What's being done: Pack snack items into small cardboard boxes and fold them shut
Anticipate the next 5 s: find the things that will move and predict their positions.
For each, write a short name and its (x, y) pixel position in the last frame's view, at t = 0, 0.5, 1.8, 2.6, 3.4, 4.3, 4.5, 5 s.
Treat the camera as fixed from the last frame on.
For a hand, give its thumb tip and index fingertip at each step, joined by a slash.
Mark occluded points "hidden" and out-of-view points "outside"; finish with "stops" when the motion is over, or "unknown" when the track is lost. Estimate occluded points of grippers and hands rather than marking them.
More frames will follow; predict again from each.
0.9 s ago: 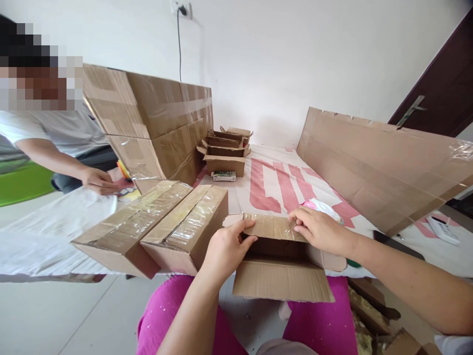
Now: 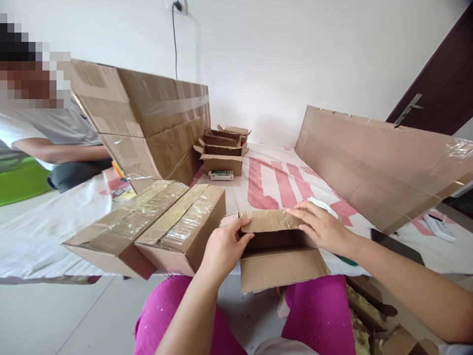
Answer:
small cardboard box: (276, 247) (276, 246) (277, 245) (279, 222) (278, 222) (273, 196) (254, 185) (221, 173)
left hand: (249, 234)/(249, 221) (247, 235)/(250, 222) (246, 230)/(248, 219) (260, 252)/(267, 233) (248, 230)/(254, 222) (256, 225)/(247, 203) (260, 228)/(255, 210) (262, 237)/(263, 224)
right hand: (302, 224)/(287, 211) (296, 221)/(281, 215) (321, 201)/(324, 209) (363, 252)/(359, 250) (307, 243)/(315, 225) (286, 201)/(284, 194) (266, 192)/(264, 186) (247, 197)/(248, 183)

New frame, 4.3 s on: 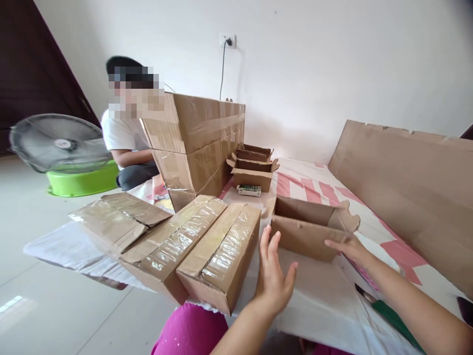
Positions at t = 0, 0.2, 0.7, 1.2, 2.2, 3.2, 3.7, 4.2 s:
small cardboard box: (309, 227) (285, 210) (251, 169) stops
small taped cardboard box: (222, 251) (222, 251) (222, 251) (222, 251) (222, 251) (222, 251) (222, 251) (279, 242)
small taped cardboard box: (174, 243) (174, 243) (174, 243) (174, 243) (174, 243) (174, 243) (174, 243) (236, 240)
pink and white packet: (371, 253) (371, 253) (371, 253) (357, 256) (284, 231) (251, 190) (255, 189) (255, 189)
left hand: (287, 263)/(279, 234) (292, 267)/(287, 243) (293, 279)/(294, 259) (305, 294)/(309, 273) (321, 303)/(324, 286) unknown
right hand: (325, 235)/(320, 224) (299, 219)/(296, 210) (275, 220)/(277, 203) (361, 266)/(367, 239) (295, 233)/(287, 218) (256, 188)/(258, 182) (251, 245)/(249, 223) (283, 266)/(276, 250)

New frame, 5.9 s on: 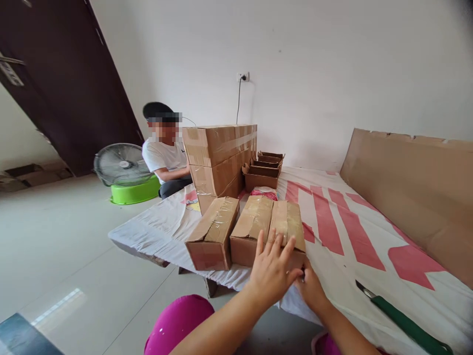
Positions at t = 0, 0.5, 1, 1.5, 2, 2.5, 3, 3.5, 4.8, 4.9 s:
small taped cardboard box: (287, 233) (306, 243) (325, 256) (321, 258) (324, 258) (325, 261) (320, 263) (327, 263) (325, 227) (326, 226)
green utility knife: (403, 319) (382, 301) (400, 295) (406, 275) (412, 255) (428, 334) stops
white Super Meal snack packet: hidden hidden hidden hidden hidden (321, 248) (321, 248) (321, 248) (406, 261) (382, 290)
left hand: (298, 270)/(294, 242) (298, 270)/(307, 266) (297, 257)/(300, 249) (294, 259)/(297, 251) (302, 255)/(296, 241) (309, 271)/(310, 272) (328, 302)/(328, 278) (323, 289)/(313, 263) (289, 245)/(290, 235) (289, 245)/(290, 235)
right hand: (289, 274)/(293, 253) (376, 293)/(376, 284) (405, 295)/(394, 284) (316, 240)/(297, 232) (425, 258)/(404, 246) (392, 287)/(383, 281) (335, 275)/(326, 262) (345, 258)/(341, 231) (426, 264)/(434, 274) (399, 276)/(406, 287)

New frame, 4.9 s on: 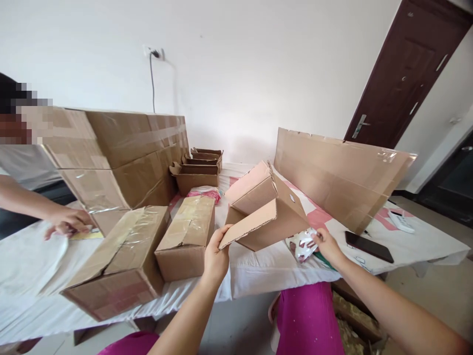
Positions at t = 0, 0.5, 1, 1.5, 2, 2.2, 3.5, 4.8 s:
small taped cardboard box: (265, 210) (268, 217) (269, 220) (269, 221) (266, 220) (271, 223) (249, 214) (187, 196)
white Super Meal snack packet: (304, 244) (299, 255) stops
left hand: (233, 236)/(234, 227) (238, 238)/(241, 229) (239, 239)/(242, 230) (239, 240)/(242, 232) (233, 242)/(240, 230) (236, 242)/(243, 231) (231, 238)/(215, 219) (242, 253)/(240, 237)
right hand: (311, 230)/(315, 236) (308, 217)/(305, 213) (311, 219)/(308, 217) (306, 222)/(302, 222) (354, 239)/(353, 241) (359, 261)/(356, 263) (269, 218)/(265, 210) (221, 211)/(224, 199)

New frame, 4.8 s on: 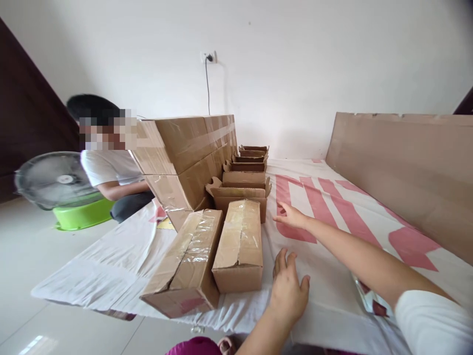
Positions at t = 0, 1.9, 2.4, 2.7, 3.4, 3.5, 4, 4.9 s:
small taped cardboard box: (239, 244) (247, 239) (306, 308) (296, 296) (344, 316) (358, 312) (367, 310) (367, 314)
white Super Meal snack packet: (373, 299) (310, 230) (273, 222) (249, 216) (243, 219) stops
left hand: (302, 279)/(297, 256) (267, 264)/(251, 240) outside/(290, 320) outside/(277, 314) outside/(312, 308) (326, 350)/(329, 305) (341, 338)/(335, 309) (339, 336)/(333, 307)
right hand: (272, 219)/(274, 203) (316, 245)/(313, 241) (282, 232)/(283, 227) (256, 219)/(259, 218) (360, 275)/(349, 277) (383, 281)/(370, 276) (433, 288)/(416, 270) (356, 284)/(318, 279)

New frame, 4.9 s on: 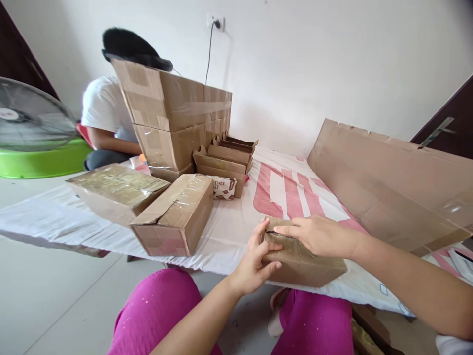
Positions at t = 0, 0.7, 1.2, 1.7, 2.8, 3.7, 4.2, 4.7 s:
small taped cardboard box: (303, 254) (302, 251) (301, 250) (304, 259) (303, 247) (299, 245) (299, 240) (260, 199)
green utility knife: hidden hidden (361, 244) hidden (358, 281) stops
yellow snack box: hidden hidden hidden (302, 247) (302, 247) (302, 247) (304, 239) (344, 218)
left hand: (281, 264)/(281, 249) (280, 263)/(281, 250) (278, 258)/(275, 235) (272, 266)/(280, 262) (265, 255)/(279, 255) (276, 260)/(268, 232) (268, 254)/(269, 246) (231, 223)/(223, 221)
right hand: (300, 235)/(275, 230) (345, 244)/(321, 242) (367, 249)/(350, 238) unknown

